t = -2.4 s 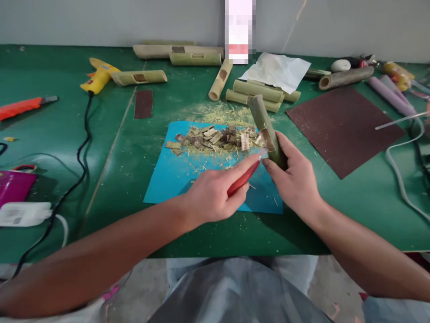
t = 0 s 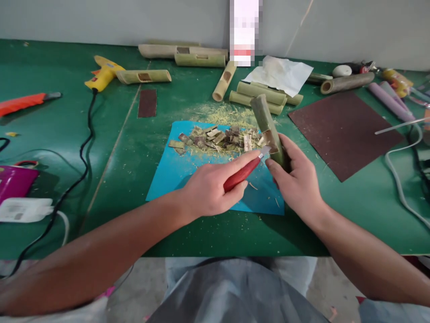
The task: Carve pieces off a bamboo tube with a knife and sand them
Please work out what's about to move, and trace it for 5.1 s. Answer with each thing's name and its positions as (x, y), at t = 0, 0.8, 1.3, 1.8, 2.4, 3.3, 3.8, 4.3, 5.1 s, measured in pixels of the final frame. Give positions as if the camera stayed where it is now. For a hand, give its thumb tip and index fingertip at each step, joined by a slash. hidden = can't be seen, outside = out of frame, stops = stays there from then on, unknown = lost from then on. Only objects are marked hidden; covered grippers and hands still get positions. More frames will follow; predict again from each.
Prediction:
red-handled carving knife: (245, 171) (240, 163) (239, 162) (234, 157) (232, 155) (236, 166) (233, 162) stops
green bamboo tube with a carved notch: (271, 135) (318, 122) (317, 124) (274, 132) (269, 137) (261, 144) (261, 144) (259, 145) (262, 148)
left hand: (243, 183)/(257, 152) (236, 177)/(245, 147) (235, 175)/(246, 147) (225, 164)/(234, 147) (225, 162)/(237, 146) (236, 172)/(242, 157) (237, 170)/(241, 154) (234, 166)/(238, 154) (231, 164)/(237, 153)
right hand: (267, 160)/(269, 135) (278, 153)/(284, 128) (276, 155)/(281, 130) (272, 161)/(271, 134) (269, 160)/(268, 137) (264, 164)/(262, 140) (262, 165)/(260, 142) (264, 165)/(259, 144) (267, 162)/(252, 150)

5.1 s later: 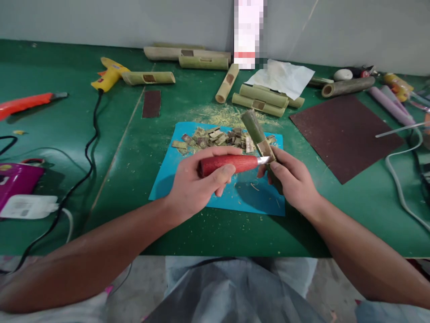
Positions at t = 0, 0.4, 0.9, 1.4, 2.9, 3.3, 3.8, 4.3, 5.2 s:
red-handled carving knife: (234, 164) (229, 156) (232, 167) (229, 166) (239, 159) (244, 165) (248, 171) (250, 171) (247, 167)
left hand: (234, 165)/(240, 154) (230, 160)/(233, 145) (233, 165)/(239, 157) (231, 162)/(233, 154) (228, 175)/(250, 162) (235, 179)/(252, 169) (234, 182)/(256, 170) (239, 187)/(259, 177) (234, 183)/(255, 171)
right hand: (269, 163)/(255, 151) (269, 163)/(257, 148) (267, 167)/(259, 148) (266, 169)/(260, 147) (268, 166)/(263, 145) (268, 164)/(261, 147) (268, 165)/(263, 147) (268, 164)/(262, 146) (269, 163)/(266, 143)

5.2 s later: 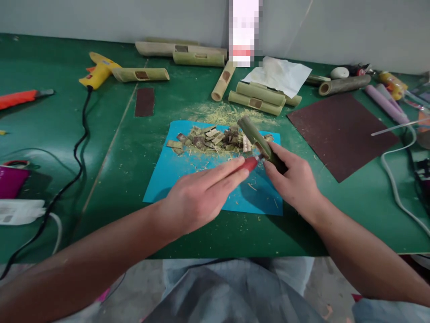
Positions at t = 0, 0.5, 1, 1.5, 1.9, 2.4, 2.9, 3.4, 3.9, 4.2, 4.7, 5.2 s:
red-handled carving knife: (245, 167) (241, 162) (242, 162) (240, 168) (246, 168) (242, 165) (239, 161) (240, 157) (239, 175) (237, 174) (241, 173) (244, 165)
green bamboo tube with a carved notch: (263, 146) (262, 146) (261, 147) (261, 148) (261, 147) (260, 149) (260, 147) (261, 145) (260, 145) (259, 145) (260, 144) (288, 125)
left hand: (232, 184)/(253, 171) (230, 179)/(250, 169) (231, 183)/(251, 173) (239, 192)/(248, 181) (240, 193)/(254, 186) (243, 188)/(251, 181) (235, 184)/(250, 179) (234, 182)/(248, 176) (234, 179)/(245, 169) (233, 177)/(242, 169) (235, 180)/(246, 170) (229, 182)/(240, 173)
right hand: (267, 162)/(264, 142) (267, 163)/(263, 143) (266, 164)/(263, 143) (266, 164)/(258, 150) (268, 163)/(258, 153) (264, 166)/(257, 150) (265, 164)/(260, 144) (265, 163)/(261, 140) (265, 164)/(261, 141) (266, 166)/(260, 143) (267, 165)/(261, 143) (284, 151)/(284, 125)

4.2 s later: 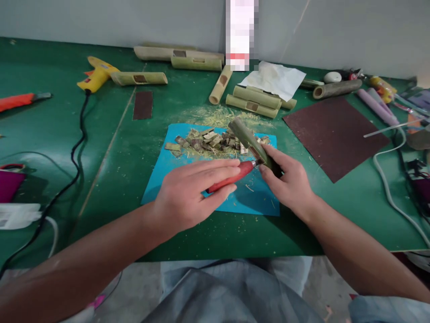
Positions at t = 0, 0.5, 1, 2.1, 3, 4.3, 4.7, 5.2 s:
red-handled carving knife: (234, 176) (237, 175) (240, 167) (234, 161) (234, 161) (228, 169) (232, 175) (231, 178)
green bamboo tube with a carved notch: (255, 147) (256, 147) (282, 128) (320, 114) (265, 139) (261, 140) (256, 147) (254, 156)
left hand: (229, 179)/(238, 170) (231, 182)/(242, 172) (226, 183)/(236, 175) (223, 175)/(233, 168) (221, 173)/(230, 169) (228, 176)/(230, 156) (228, 180)/(236, 164) (228, 184)/(236, 169)
right hand: (262, 167)/(256, 145) (263, 167)/(257, 146) (279, 153)/(278, 128) (288, 149)/(297, 129) (268, 162)/(269, 140) (268, 166)/(264, 144) (268, 172)/(260, 151) (266, 174)/(252, 158)

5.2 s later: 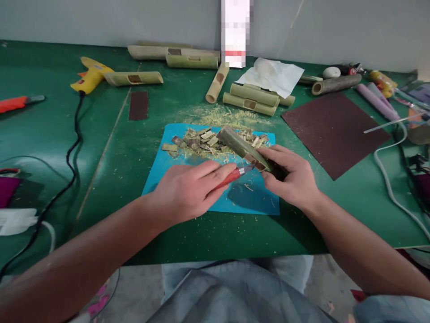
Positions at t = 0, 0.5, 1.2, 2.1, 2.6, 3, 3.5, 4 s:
red-handled carving knife: (229, 178) (232, 184) (232, 183) (235, 186) (233, 185) (230, 180) (233, 184) (229, 178)
green bamboo tube with a carved notch: (252, 155) (247, 159) (249, 158) (248, 164) (255, 163) (254, 163) (249, 163) (256, 154)
left hand: (227, 184)/(235, 168) (231, 188)/(238, 173) (228, 187)/(239, 172) (230, 190)/(242, 177) (232, 190)/(246, 174) (227, 185)/(238, 168) (226, 190)/(238, 176) (229, 183)/(239, 170)
right hand: (265, 173)/(250, 157) (264, 177)/(245, 162) (263, 174)/(247, 158) (257, 173)/(246, 158) (266, 168)/(252, 156) (269, 170)/(251, 157) (260, 172)/(249, 157) (270, 161)/(253, 150)

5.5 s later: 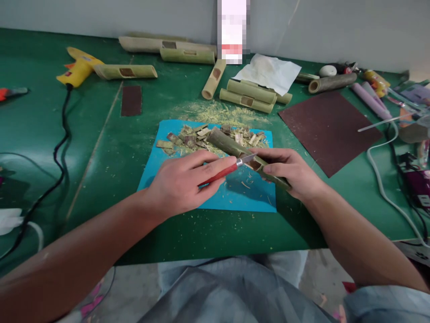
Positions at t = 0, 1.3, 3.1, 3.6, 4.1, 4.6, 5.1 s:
red-handled carving knife: (224, 171) (141, 121) (184, 168) (184, 168) (184, 168) (184, 168) (173, 170)
green bamboo tube with a carved notch: (250, 160) (320, 116) (249, 160) stops
small brown sandpaper strip: (131, 100) (131, 100) (131, 100) (128, 102) (122, 105) (111, 107) (28, 97)
left hand: (222, 176)/(235, 164) (151, 127)/(145, 112) (143, 112)/(127, 97) (144, 119)/(110, 83) (144, 117)/(130, 96) (135, 125)/(128, 113) (78, 113)/(71, 101)
right hand: (259, 170)/(247, 152) (276, 150)/(294, 131) (256, 160)/(250, 145) (263, 153)/(257, 138) (270, 149)/(262, 134) (218, 181)/(218, 171) (183, 176)/(183, 166)

